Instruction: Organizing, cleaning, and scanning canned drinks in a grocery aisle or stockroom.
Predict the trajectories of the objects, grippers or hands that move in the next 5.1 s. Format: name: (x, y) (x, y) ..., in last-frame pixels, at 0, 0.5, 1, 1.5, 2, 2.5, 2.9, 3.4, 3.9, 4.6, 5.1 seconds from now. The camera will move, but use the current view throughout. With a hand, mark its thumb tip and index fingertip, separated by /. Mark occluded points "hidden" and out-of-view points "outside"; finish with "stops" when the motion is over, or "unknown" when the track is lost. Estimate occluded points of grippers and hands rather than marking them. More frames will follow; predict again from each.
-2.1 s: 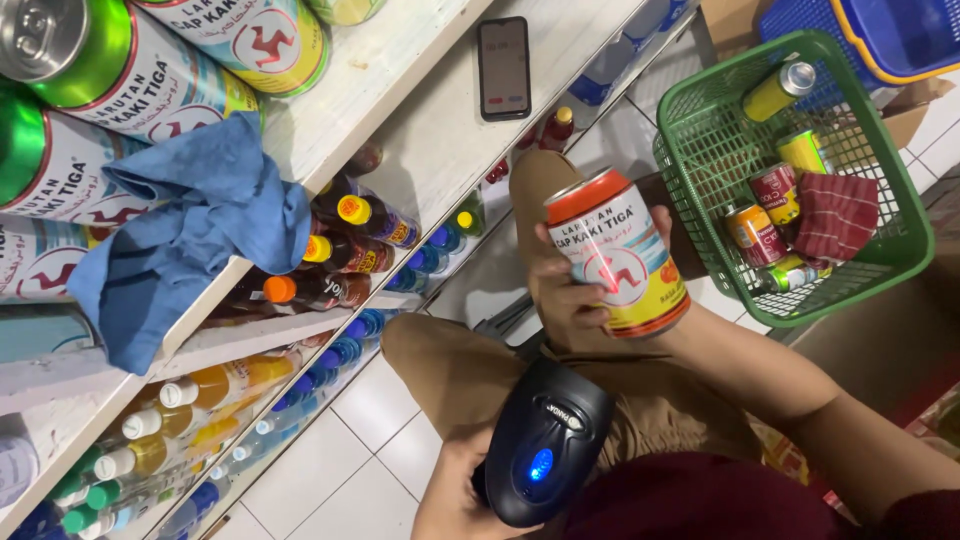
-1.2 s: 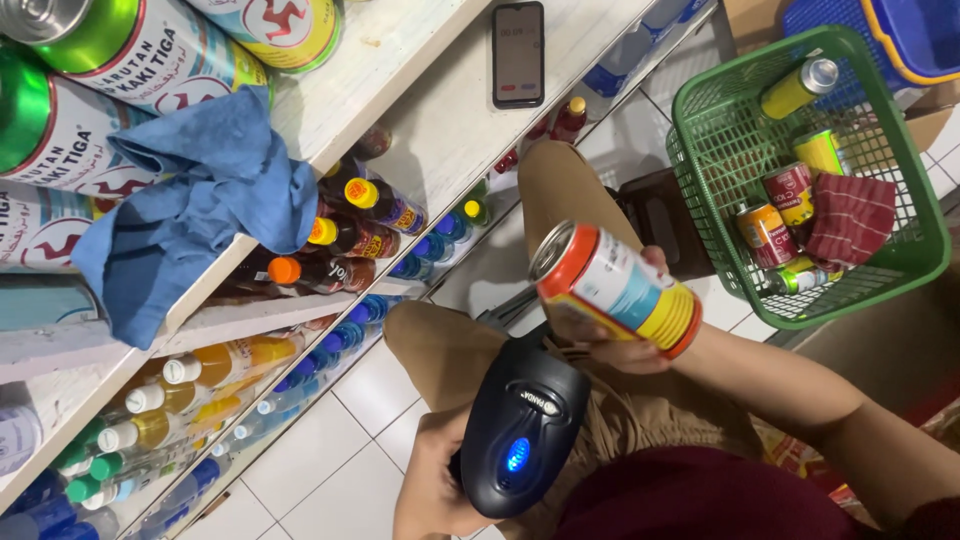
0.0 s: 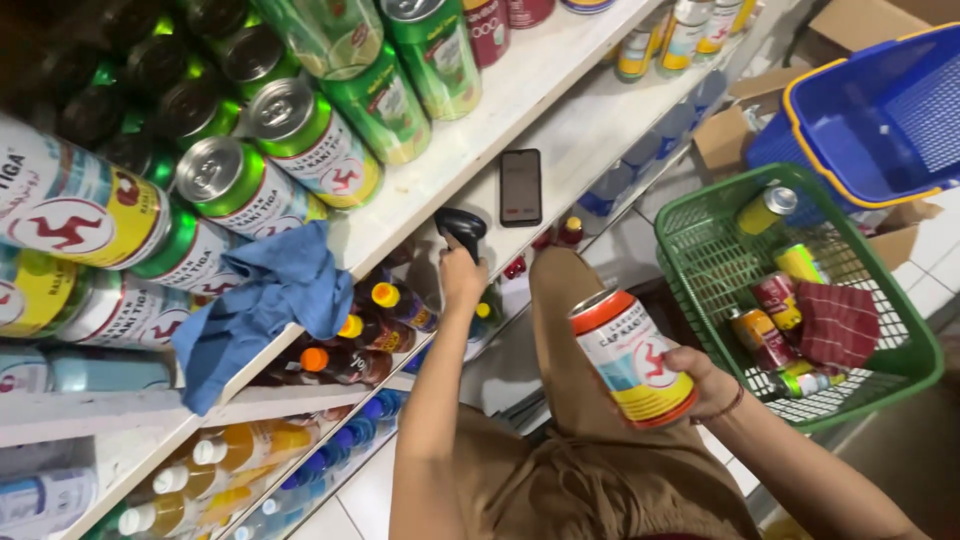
orange-topped Cap Kaki Tiga can: (633, 360) (619, 348) (620, 335) (555, 325) (645, 127) outside outside hidden hidden outside outside
black barcode scanner: (462, 237) (451, 240) (445, 257) stops
blue cloth: (267, 305) (267, 305) (267, 305) (267, 305) (267, 305) (226, 292) (226, 285) (223, 278) (539, 289) (772, 332) (747, 353)
green plastic basket: (795, 300) (795, 300) (795, 300) (795, 300) (795, 300) (795, 300) (795, 300) (795, 300) (795, 300) (795, 300) (934, 204)
left hand: (481, 261)/(441, 226) (473, 265)/(447, 222) (526, 271)/(523, 246) (571, 378)/(506, 280) (367, 274)/(309, 237) (322, 273)/(279, 252) (319, 274)/(274, 255) (275, 288)/(262, 269) (472, 325)/(475, 302) (741, 350)/(744, 321) (646, 345)/(655, 314)
right hand: (679, 357)/(601, 352) (648, 362)/(597, 300) (651, 328)/(587, 329) (564, 370)/(541, 296) (610, 170)/(643, 73) outside outside unknown

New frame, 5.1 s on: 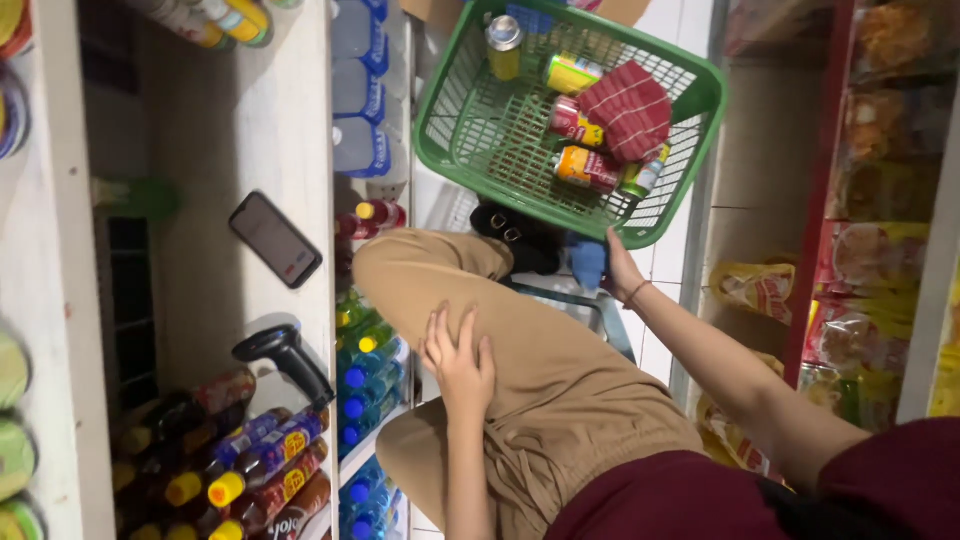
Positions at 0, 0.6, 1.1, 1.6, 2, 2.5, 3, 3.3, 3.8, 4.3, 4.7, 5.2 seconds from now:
blue cloth: (586, 261) (603, 216) (595, 188) (591, 176) (595, 174) (550, 244) (501, 217) (499, 211) (391, 190) (401, 213) (410, 232) (404, 218)
green plastic basket: (570, 117) (562, 102) (555, 87) (555, 72) (562, 51) (545, 86) stops
orange Hemaviton C1000 can: (588, 168) (588, 168) (588, 168) (588, 168) (588, 168) (588, 168) (588, 168) (588, 168) (588, 168) (534, 64) (542, 85) (546, 84)
gray-green plastic stool: (597, 315) (597, 315) (597, 315) (597, 315) (451, 414) (423, 398) (397, 370) (424, 365) (528, 236) stops
left hand: (486, 341)/(471, 309) (481, 349)/(470, 320) (485, 350)/(473, 320) (467, 366)/(447, 340) (474, 403)/(473, 397) (467, 395)/(460, 395) (417, 368)/(408, 376) (416, 366)/(406, 368) (449, 228)/(395, 184) (390, 240)/(406, 224) (399, 258)/(407, 248) (396, 247)/(395, 232)
right hand: (606, 229)/(579, 246) (627, 184)/(607, 195) (615, 159)/(596, 170) (611, 145)/(592, 155) (621, 133)/(594, 147) (568, 205)/(561, 220) (521, 175)/(518, 191) (523, 168)/(515, 180) (466, 189)/(452, 180) (542, 116)/(537, 85) (557, 124)/(557, 91) (555, 123)/(560, 83)

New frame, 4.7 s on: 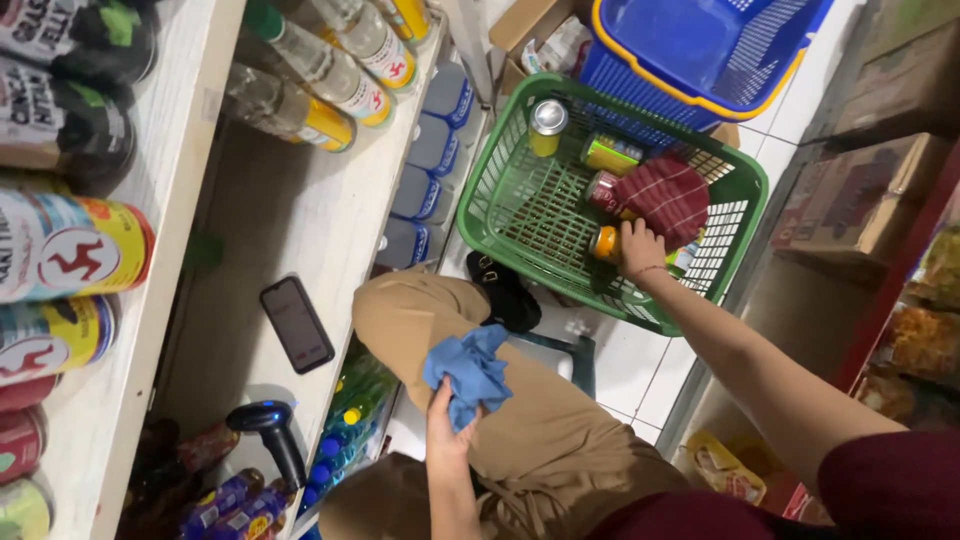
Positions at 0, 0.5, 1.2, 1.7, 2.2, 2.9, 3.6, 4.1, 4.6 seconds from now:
blue cloth: (468, 372) (469, 366) (463, 366) (465, 364) (523, 237) (485, 227) (482, 233) stops
green plastic basket: (612, 204) (612, 204) (612, 204) (612, 204) (619, 211) (606, 206) (606, 222) (604, 224) (595, 212)
orange Hemaviton C1000 can: (618, 245) (622, 241) (620, 242) (586, 244) (574, 263) (575, 242) (570, 240) (550, 241) (550, 241)
left hand: (447, 378)/(454, 363) (448, 374)/(448, 351) (442, 376)/(438, 356) (448, 361)/(450, 342) (533, 249)/(524, 226) (491, 232)/(482, 218) (485, 242)/(476, 230) (486, 245)/(476, 226) (483, 237)/(472, 223)
right hand: (618, 258)/(624, 228) (618, 258)/(628, 223) (611, 249)/(626, 214) (594, 243)/(591, 214) (575, 272)/(571, 245) (573, 275)/(571, 235) (575, 285)/(582, 241) (699, 264)/(712, 256) (703, 243)/(709, 231)

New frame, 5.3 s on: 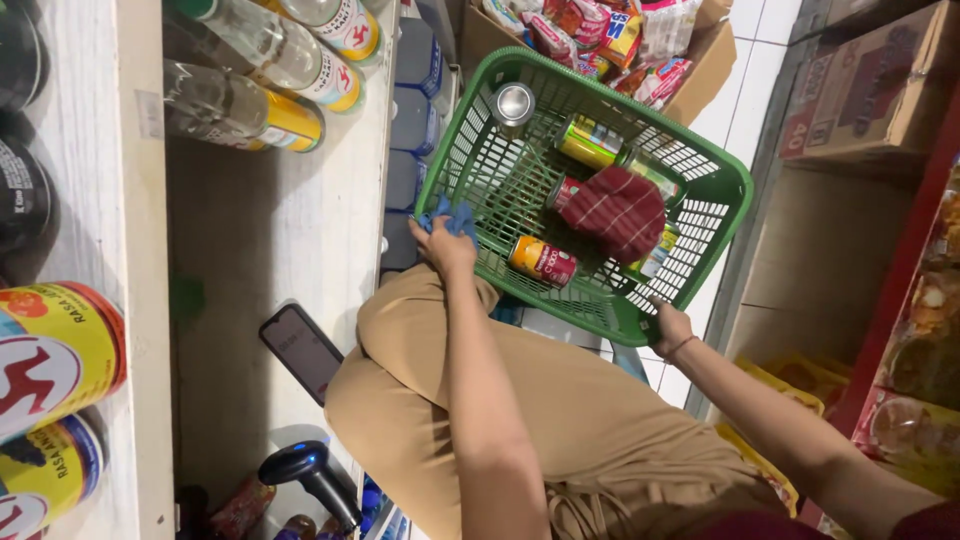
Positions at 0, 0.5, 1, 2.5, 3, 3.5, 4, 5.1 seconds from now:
blue cloth: (450, 220) (460, 218) (458, 215) (418, 232) (436, 235) (515, 301) outside outside
green plastic basket: (582, 195) (584, 170) (583, 175) (564, 205) stops
orange Hemaviton C1000 can: (543, 260) (543, 260) (543, 260) (530, 248) (532, 247) (500, 382) hidden hidden
left hand: (460, 231)/(448, 218) (467, 227)/(454, 210) (463, 230)/(453, 212) (395, 224)/(406, 201) (437, 225)/(435, 214) (557, 318)/(516, 272) outside outside
right hand: (650, 297)/(646, 303) (673, 256)/(670, 260) (671, 262)/(666, 268) (541, 258)/(539, 207) (542, 251)/(554, 210) (544, 326)/(544, 263) (510, 508)/(493, 415) outside

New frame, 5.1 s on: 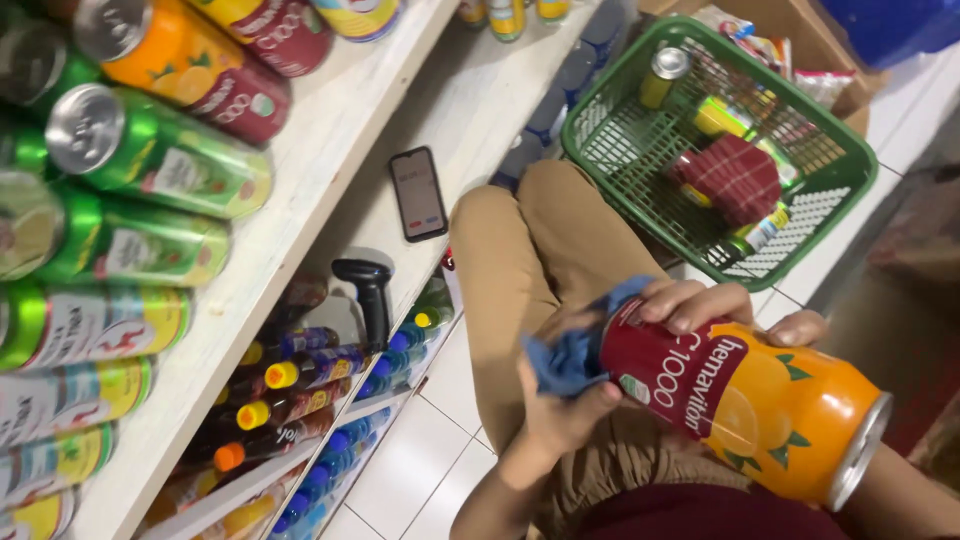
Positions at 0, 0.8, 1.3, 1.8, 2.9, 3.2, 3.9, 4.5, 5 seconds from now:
blue cloth: (578, 348) (550, 374) (499, 366) (304, 136) (313, 160) stops
orange Hemaviton C1000 can: (742, 397) (725, 346) (691, 328) (676, 338) (560, 327) (550, 336) (648, 316) (660, 312) (672, 308)
maroon checked cloth: (732, 179) (732, 179) (732, 179) (732, 179) (713, 181) (706, 178) (592, 214) (633, 291) (587, 320)
left hand: (627, 395)/(609, 337) (631, 394)/(610, 349) (553, 360)/(529, 344) (336, 187)/(278, 155) (578, 343)/(564, 316) (570, 353)/(551, 322) (598, 321)/(570, 246) (639, 396)/(589, 285) (632, 377)/(602, 346)
right hand: (678, 443)/(785, 335) (677, 414)/(720, 275) (666, 396)/(700, 264) (647, 392)/(657, 299) (679, 241)/(675, 214) (678, 223)/(697, 195) (658, 356)/(626, 274) (615, 382)/(602, 296) (636, 367)/(633, 275)

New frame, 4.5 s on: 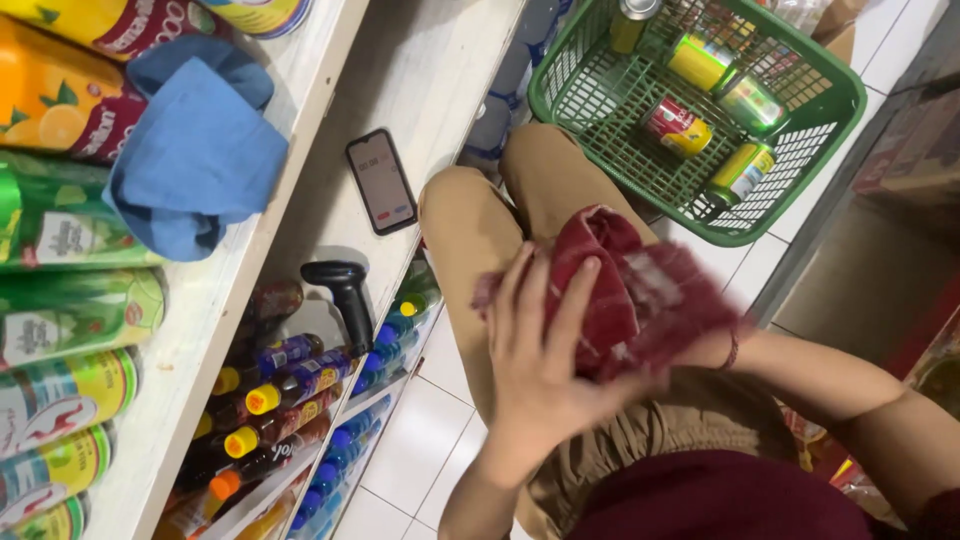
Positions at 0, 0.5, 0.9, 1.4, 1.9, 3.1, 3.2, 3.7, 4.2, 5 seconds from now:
black barcode scanner: (345, 295) (345, 295) (345, 295) (345, 295) (345, 295) (461, 272) (538, 294) (602, 330) (345, 254) (353, 233)
orange Hemaviton C1000 can: (648, 290) (661, 286) (663, 339) (737, 244) (718, 204) (678, 243) (675, 242) (661, 240) (657, 251) (610, 201)
maroon checked cloth: (622, 300) (565, 324) (550, 301) (633, 212) (699, 71) stops
left hand: (629, 386)/(569, 268) (620, 360)/(588, 329) (581, 348)/(548, 288) (615, 222)/(610, 199) (569, 192)/(564, 169) (466, 312)/(448, 295) (520, 341)/(507, 305) (569, 373)/(548, 318) (381, 269)/(336, 263) (388, 253)/(332, 246)
right hand: (603, 366)/(585, 275) (625, 353)/(618, 252) (604, 384)/(689, 306) (684, 264)/(732, 204) (688, 232)/(702, 176) (703, 202)/(650, 218) (695, 200)/(643, 224) (685, 197)/(634, 220) (675, 214)/(637, 219) (627, 176)/(604, 157)

